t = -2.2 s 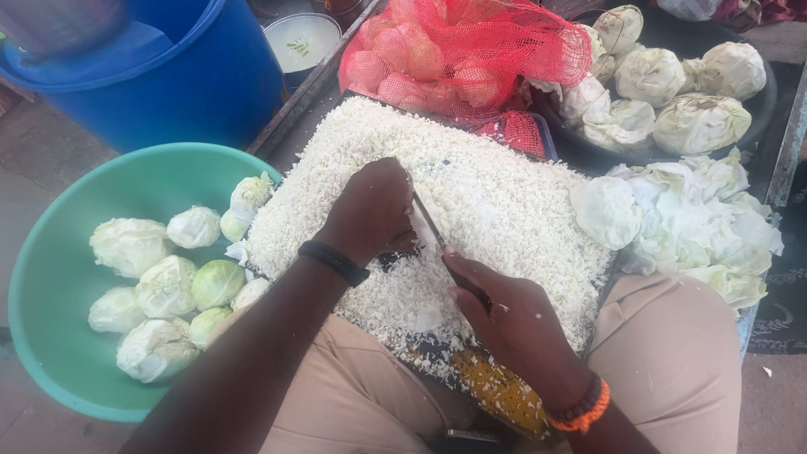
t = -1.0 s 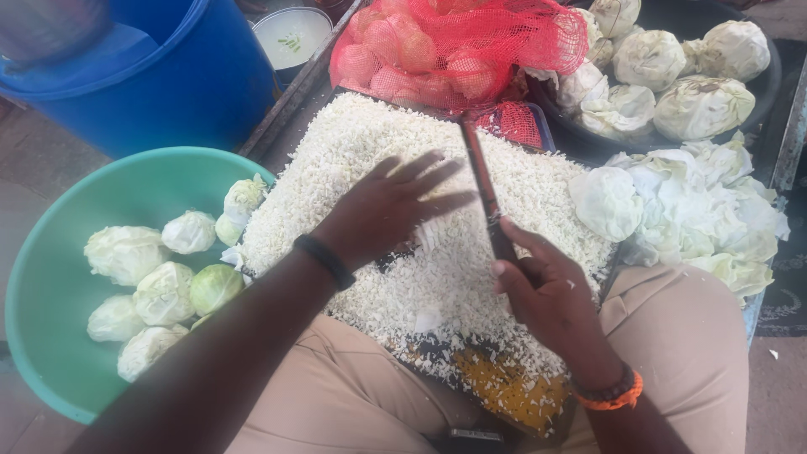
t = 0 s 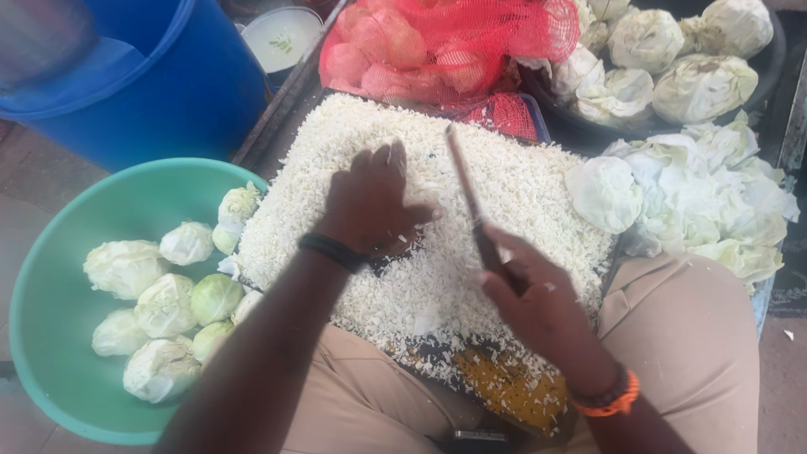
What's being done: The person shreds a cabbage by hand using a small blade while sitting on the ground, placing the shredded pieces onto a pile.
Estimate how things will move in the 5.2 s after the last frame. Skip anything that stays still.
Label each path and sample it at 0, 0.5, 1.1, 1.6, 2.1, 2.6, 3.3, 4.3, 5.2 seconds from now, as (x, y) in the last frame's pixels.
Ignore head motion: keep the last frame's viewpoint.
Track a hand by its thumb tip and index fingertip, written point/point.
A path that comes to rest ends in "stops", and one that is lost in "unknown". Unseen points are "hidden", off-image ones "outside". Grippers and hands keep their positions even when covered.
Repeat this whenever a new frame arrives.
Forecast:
small dark-handled knife: (478, 219) (504, 226) (463, 240) (445, 237) (454, 232) (448, 244) (432, 242) (445, 238) (421, 247)
sliced cabbage piece: (414, 204) (410, 218) (436, 209) (433, 210) (425, 210) (430, 207) (418, 209) stops
left hand: (431, 217)/(391, 148) (450, 138)/(437, 148) (422, 179)/(423, 184) (424, 179)/(421, 179) (414, 181)/(413, 185) (412, 178)/(413, 182) (406, 178)/(405, 182) stops
right hand: (481, 283)/(485, 234) (492, 275)/(509, 229) (467, 298)/(466, 256) (456, 293)/(453, 252) (466, 292)/(464, 247) (457, 293)/(456, 251) (450, 294)/(454, 251) (456, 293)/(455, 253) (436, 289)/(430, 249)

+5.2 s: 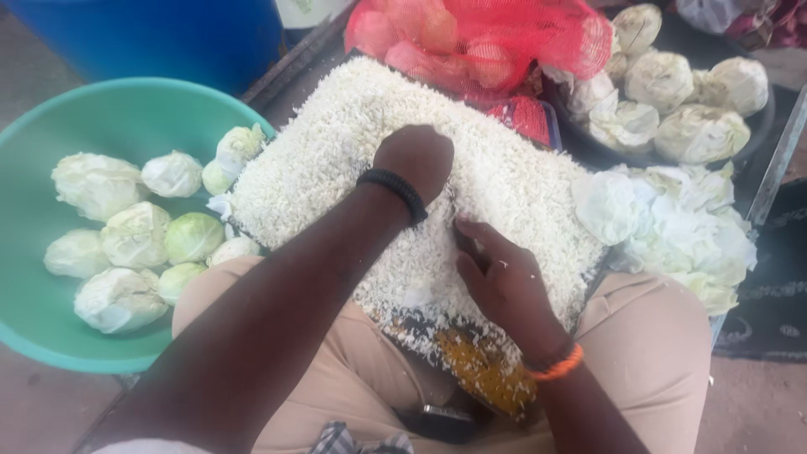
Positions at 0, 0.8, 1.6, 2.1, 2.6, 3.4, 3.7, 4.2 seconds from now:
small dark-handled knife: (455, 217) (504, 202) (460, 215) (453, 216) (446, 214) (440, 217) (506, 204) (478, 214)
sliced cabbage piece: (449, 185) (431, 182) (443, 186) (441, 190) (435, 188) (431, 186) (408, 178) (444, 175)
left hand: (437, 153)/(435, 159) (416, 202)/(410, 174) (435, 154)/(431, 160) (435, 155)/(434, 162) (429, 158)/(426, 163) (426, 153)/(425, 157) (446, 103)/(429, 97) (427, 156)/(426, 158)
right hand: (463, 261)/(464, 221) (492, 263)/(512, 216) (467, 258)/(468, 215) (461, 258)/(461, 216) (454, 260)/(455, 219) (442, 263)/(446, 219) (495, 257)/(515, 209) (475, 273)/(491, 231)

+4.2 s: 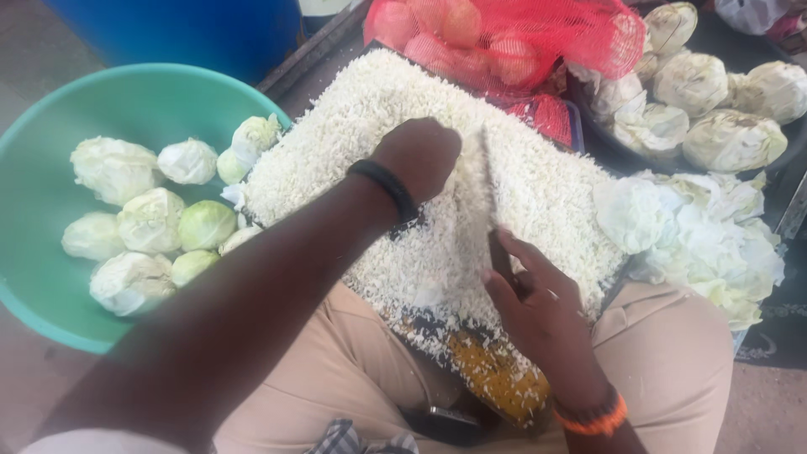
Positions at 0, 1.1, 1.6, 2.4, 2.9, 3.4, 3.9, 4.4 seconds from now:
small dark-handled knife: (493, 219) (456, 223) (482, 229) (464, 225) (461, 226) (500, 223) (496, 229) (472, 224)
sliced cabbage piece: (459, 177) (446, 188) (447, 184) (451, 188) (448, 187) (442, 179) (452, 186) (457, 187)
left hand: (443, 157)/(441, 159) (440, 150)/(443, 153) (430, 179)/(424, 167) (447, 149)/(445, 155) (440, 153)/(440, 162) (433, 188)/(422, 167) (445, 157)/(443, 163) (452, 157)/(451, 164)
right hand: (488, 281)/(506, 237) (460, 278)/(466, 232) (477, 282)/(494, 235) (470, 279)/(473, 240) (463, 279)/(467, 238) (496, 286)/(505, 233) (493, 293)/(505, 238) (478, 277)/(481, 225)

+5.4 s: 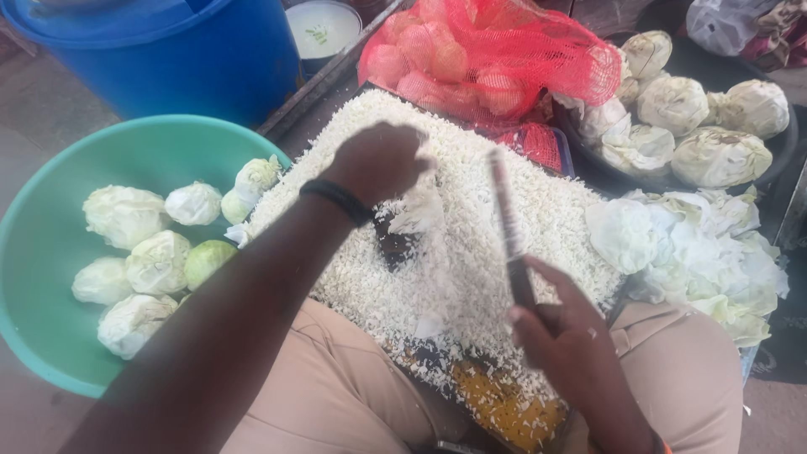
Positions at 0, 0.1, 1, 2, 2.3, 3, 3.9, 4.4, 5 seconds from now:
small dark-handled knife: (512, 246) (517, 246) (467, 247) (459, 238) (449, 254) (492, 244) (450, 252) stops
sliced cabbage piece: (417, 211) (417, 211) (448, 202) (444, 206) (439, 208) (448, 196) (444, 214) (445, 216) (436, 216)
left hand: (429, 164)/(420, 147) (431, 160)/(426, 140) (433, 182)/(433, 184) (429, 182)/(429, 187) (427, 183)/(427, 188) (434, 208)/(427, 194) (435, 188)/(436, 192) (437, 188)/(436, 194) (430, 188)/(431, 190)
right hand: (506, 319)/(519, 266) (512, 294)/(535, 257) (475, 301)/(477, 259) (474, 303)/(476, 260) (461, 297)/(460, 256) (491, 299)/(502, 253) (459, 300)/(459, 260) (462, 303)/(462, 262) (460, 297)/(457, 257)

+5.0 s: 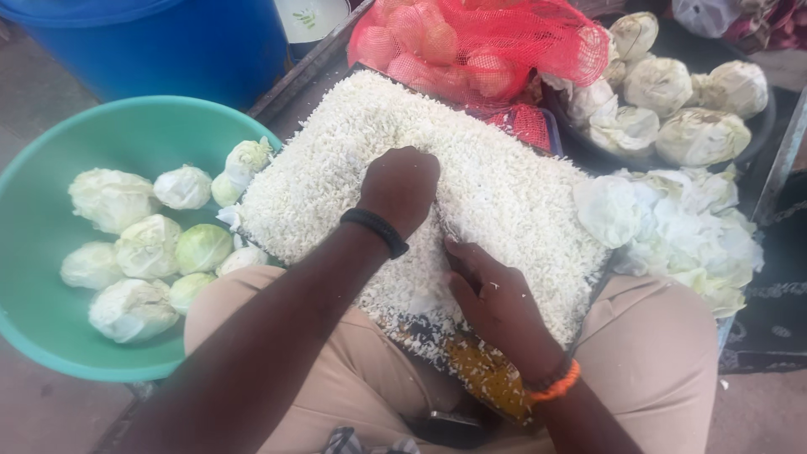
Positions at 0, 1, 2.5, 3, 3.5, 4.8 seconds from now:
small dark-handled knife: (444, 235) (447, 232) (446, 235) (443, 233) (439, 247) (464, 224)
sliced cabbage piece: (431, 204) (432, 204) (423, 206) (421, 210) (415, 219) hidden
left hand: (425, 176)/(426, 178) (425, 183)/(426, 186) (413, 184)/(414, 188) (409, 188)/(411, 193) (403, 190)/(405, 195) (451, 137)/(420, 123)
right hand: (457, 281)/(453, 243) (458, 291)/(456, 250) (459, 292)/(459, 252) (458, 285)/(456, 249) (455, 295)/(454, 260) (472, 272)/(471, 233)

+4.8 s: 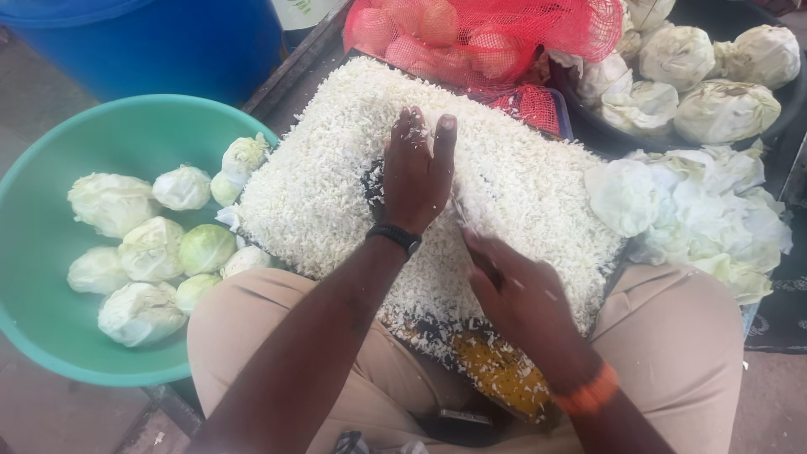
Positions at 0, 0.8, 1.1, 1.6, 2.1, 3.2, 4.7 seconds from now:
small dark-handled knife: (463, 226) (433, 231) (523, 222) (483, 214) (454, 225) (612, 204) (428, 230)
left hand: (448, 129)/(415, 114) (433, 122)/(393, 106) (446, 114)/(439, 99) (445, 112)/(419, 102) (426, 106)/(405, 102) (555, 300)/(529, 275) (408, 112)/(377, 84)
right hand: (473, 278)/(471, 236) (447, 275)/(442, 238) (521, 279)/(529, 238) (495, 267)/(498, 226) (473, 258)/(473, 220) (601, 249)/(623, 213) (439, 285)/(436, 247)

